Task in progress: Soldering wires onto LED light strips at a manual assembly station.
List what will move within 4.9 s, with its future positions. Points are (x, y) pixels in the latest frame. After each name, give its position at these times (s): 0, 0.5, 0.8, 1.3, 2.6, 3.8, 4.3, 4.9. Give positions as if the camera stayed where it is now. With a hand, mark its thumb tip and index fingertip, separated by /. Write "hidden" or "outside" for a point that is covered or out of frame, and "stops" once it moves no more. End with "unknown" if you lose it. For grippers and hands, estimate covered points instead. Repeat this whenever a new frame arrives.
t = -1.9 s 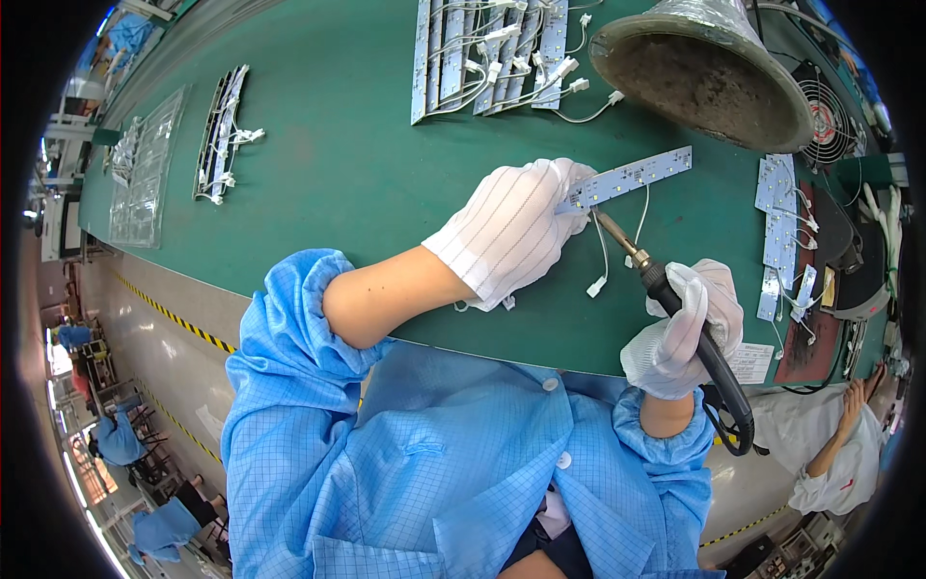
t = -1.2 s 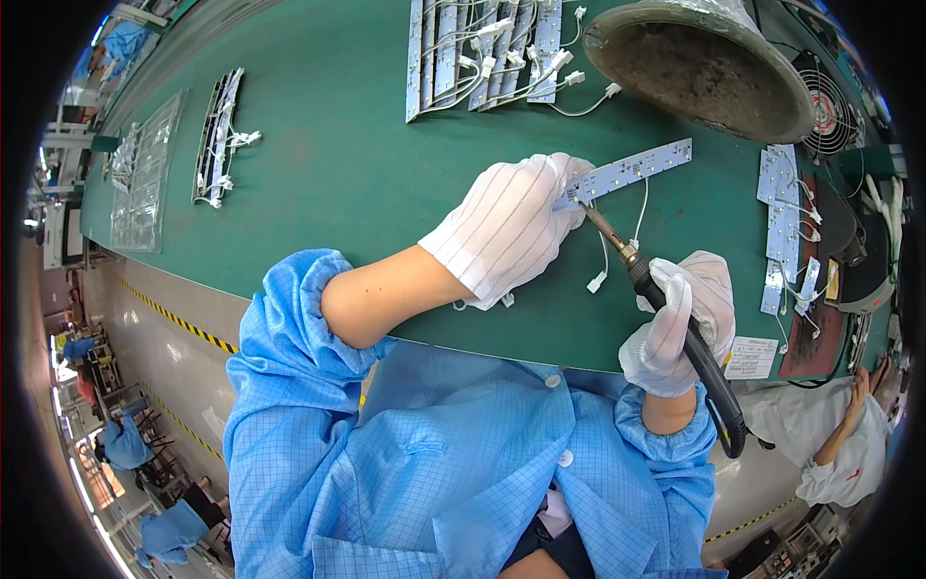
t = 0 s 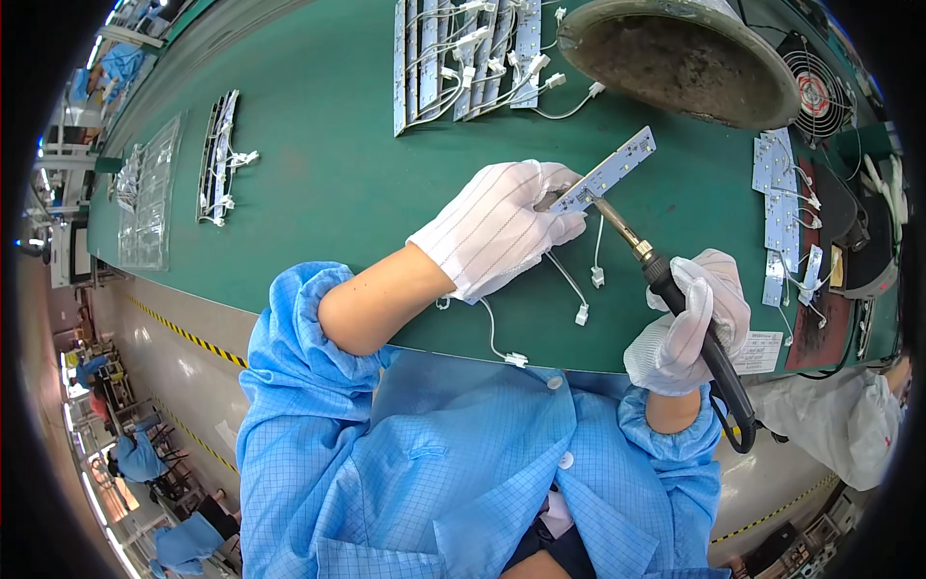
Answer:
soldering iron with black handle: (666, 282) (671, 288) (665, 287) (661, 284) (674, 283) (671, 283) (702, 283) (700, 266)
LED strip with white wires: (557, 213) (552, 208) (554, 206) (553, 207) (510, 265) (510, 264) (509, 252) (439, 274)
left hand: (579, 226)/(575, 195) (574, 219)/(574, 192) (575, 223)/(570, 189) (574, 221)/(569, 189) (588, 221)/(578, 192) (583, 215)/(569, 186) (573, 216)/(553, 143) (475, 314)/(419, 263)
right hand: (686, 298)/(689, 267) (682, 302)/(687, 282) (685, 296)/(687, 279) (683, 288)/(679, 273) (701, 302)/(697, 263) (687, 293)/(697, 282) (712, 285)/(714, 269) (690, 273)/(715, 243)

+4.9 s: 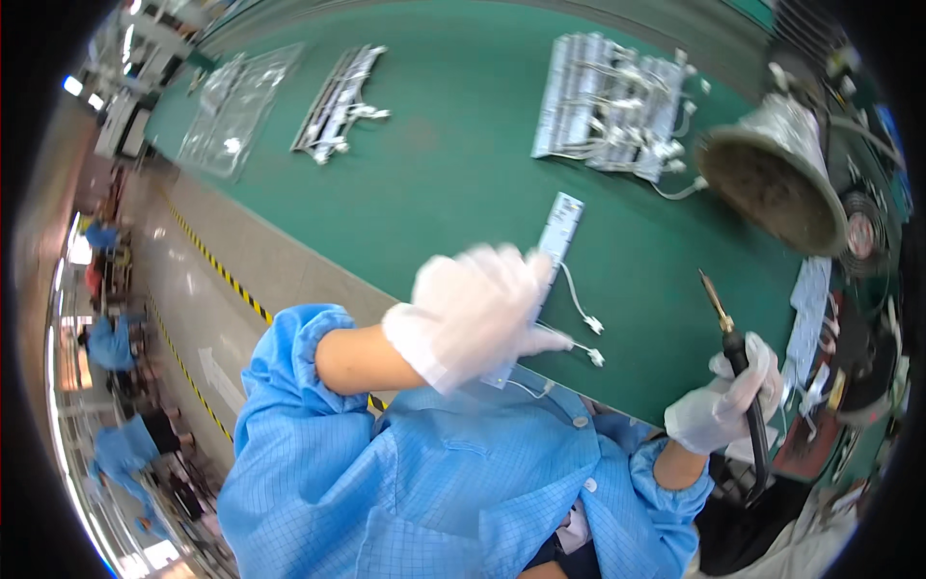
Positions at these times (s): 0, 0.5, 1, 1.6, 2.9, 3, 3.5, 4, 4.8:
soldering iron with black handle: (736, 355) (741, 353) (738, 344) (736, 355) (730, 363) (716, 362) (701, 360) stops
LED strip with white wires: (535, 289) (286, 88) hidden hidden hidden hidden hidden hidden hidden
LED strip with white wires: (548, 96) (548, 96) (548, 96) (548, 96) (641, 275) (644, 277) stops
bunch of wired LED strips: (337, 101) (337, 101) (353, 90) (412, 47) (411, 56) stops
left hand: (551, 335)/(523, 274) (293, 93)/(289, 86) (369, 120)/(344, 91) (438, 63)/(413, 56) (639, 299)/(646, 266) (642, 299)/(646, 267) (645, 299)/(644, 273) (647, 299)/(641, 282) (648, 299)/(650, 272)
right hand: (726, 359)/(754, 339) (751, 364)/(758, 333) (753, 359)/(755, 331) (744, 351)/(748, 329) (753, 370)/(745, 349) (735, 369)/(727, 349) (713, 370)/(725, 354) (703, 374)/(712, 364) (710, 374)/(721, 364)

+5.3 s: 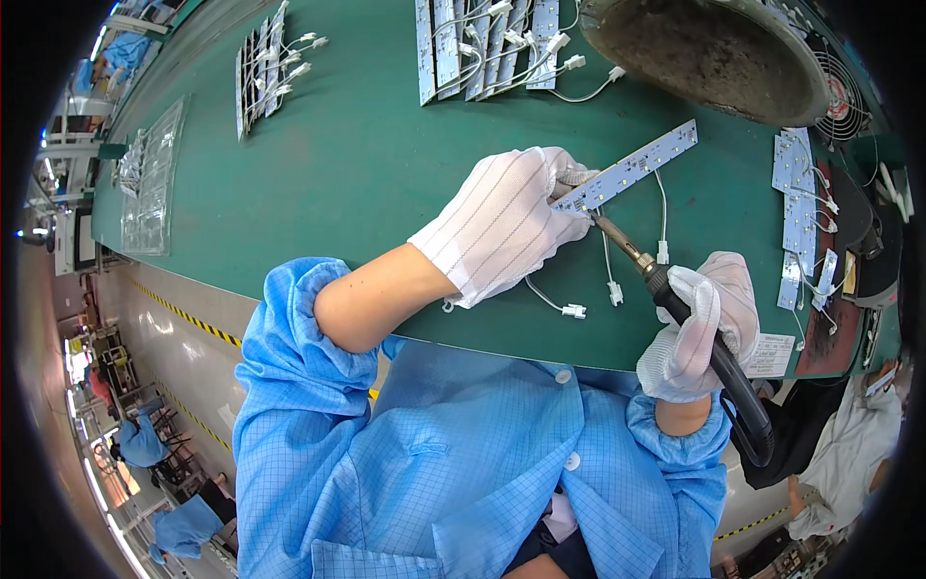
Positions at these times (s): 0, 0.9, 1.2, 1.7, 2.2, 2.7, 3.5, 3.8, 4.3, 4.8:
soldering iron with black handle: (668, 294) (708, 288) (685, 291) (673, 290) (681, 296) (680, 298) (713, 286) (706, 288) (699, 285) (699, 282)
LED strip with white wires: (574, 201) (567, 224) (571, 216) (568, 215) (568, 216) (567, 217) (537, 229) (529, 256) stops
left hand: (577, 229)/(572, 192) (597, 231)/(575, 197) (592, 223)/(574, 202) (588, 223)/(571, 200) (596, 223)/(575, 194) (598, 220)/(573, 196) (611, 203)/(573, 144) (612, 218)/(595, 189) stops
right hand: (662, 304)/(696, 292) (736, 298)/(745, 277) (669, 301)/(713, 281) (673, 296)/(693, 281) (684, 297)/(703, 285) (674, 295)/(701, 296) (733, 294)/(747, 271) (731, 300)/(730, 278) (724, 301)/(713, 275) (730, 301)/(728, 275)

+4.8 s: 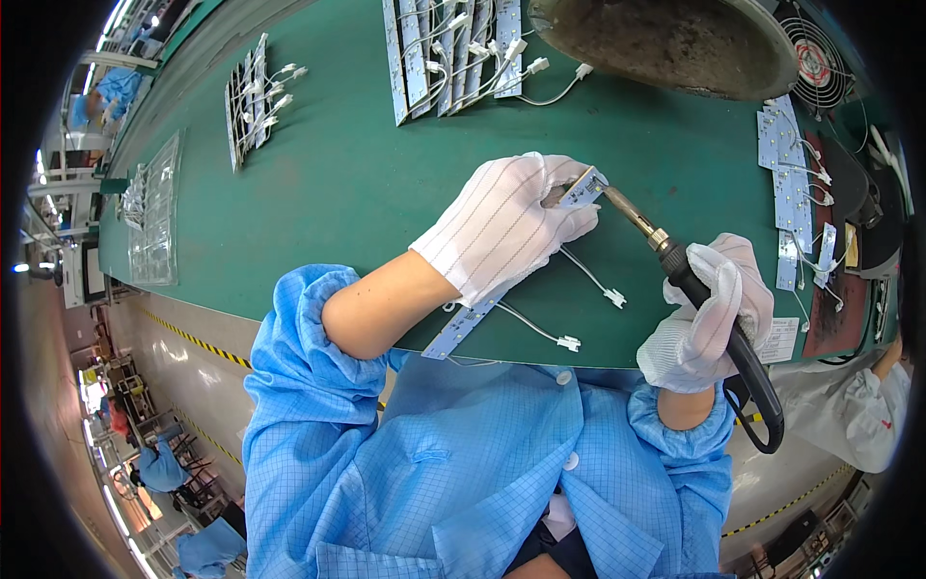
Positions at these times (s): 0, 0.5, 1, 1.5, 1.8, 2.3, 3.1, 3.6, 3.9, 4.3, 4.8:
soldering iron with black handle: (681, 272) (696, 273) (679, 274) (678, 272) (674, 271) (687, 277) (679, 269) (712, 267) (710, 265) (707, 250) (706, 258)
LED strip with white wires: (515, 263) (515, 255) (514, 260) (515, 259) (514, 259) (516, 258) (512, 256) (458, 270) (208, 130) (229, 133) (234, 132)
left hand: (591, 222)/(577, 187) (587, 215)/(577, 185) (588, 222)/(582, 185) (588, 223)/(575, 196) (590, 218)/(581, 183) (588, 219)/(580, 187) (581, 216)/(576, 181) (465, 296)/(466, 226) (229, 124)/(218, 122) (236, 100)/(226, 109) (270, 118)/(253, 88)
right hand: (716, 289)/(712, 261) (717, 278)/(707, 260) (701, 288)/(704, 267) (697, 289)/(707, 269) (690, 286)/(694, 264) (708, 290)/(710, 265) (708, 289)/(710, 262) (739, 268)/(717, 236) (721, 264)/(728, 231) (718, 248)/(716, 211) (729, 236)/(708, 225)

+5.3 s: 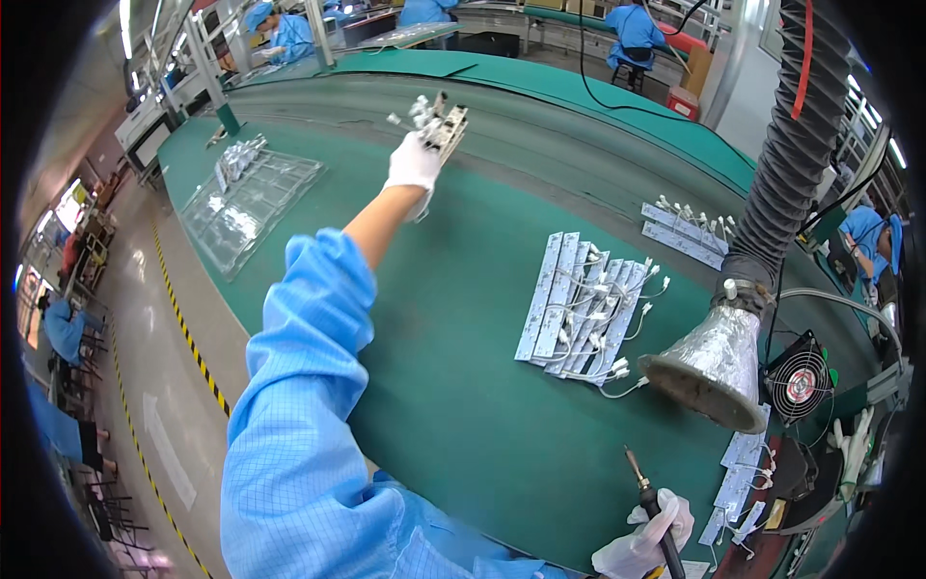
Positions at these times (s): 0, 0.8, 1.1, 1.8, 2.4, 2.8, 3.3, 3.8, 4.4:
soldering iron with black handle: (654, 511) (644, 505) (641, 502) (629, 506) (645, 491) (654, 506) (654, 489) (645, 491) (646, 490)
bunch of wired LED strips: (437, 142) (480, 131) (469, 125) stops
small bunch of wired LED strips: (687, 226) (687, 226) (687, 226) (687, 226) (687, 226) (687, 226) (687, 226) (655, 204) (648, 202)
left hand: (431, 144)/(424, 141) (493, 156)/(491, 128) (443, 238)/(470, 221) (461, 203)/(455, 183) (465, 211)/(464, 190) (464, 216)/(468, 204) (541, 188)/(539, 167) (601, 193)/(601, 173) (581, 202)/(578, 189)
right hand: (671, 503)/(656, 492) (663, 501)/(653, 496) (638, 501)/(641, 486) (621, 488)/(642, 478) (644, 486)/(649, 464) (665, 496)/(657, 476) (661, 486)/(656, 471) (641, 491)/(645, 474) (649, 487)/(649, 475)

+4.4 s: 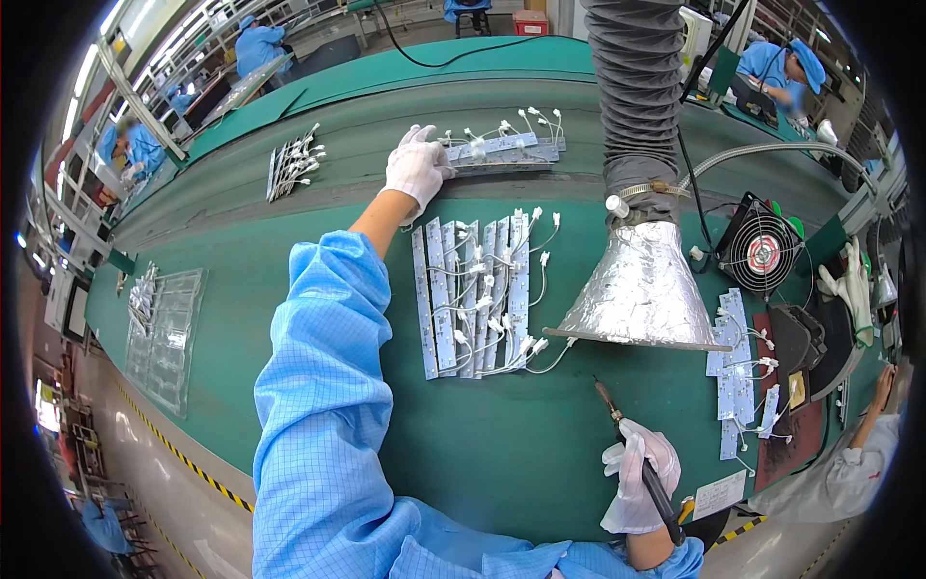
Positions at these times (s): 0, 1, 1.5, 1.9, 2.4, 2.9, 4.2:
small bunch of wired LED strips: (495, 148) (503, 157) (471, 140) (445, 117) (409, 101) (315, 141) (410, 311)
pair of wired LED strips: (501, 165) (505, 168) (477, 158) (456, 153) stops
left hand: (447, 174)/(438, 163) (455, 166)/(442, 160) (421, 137)/(410, 139) (402, 123)/(402, 129) (392, 132)/(389, 124) (282, 163)/(293, 146) (375, 181)/(382, 166)

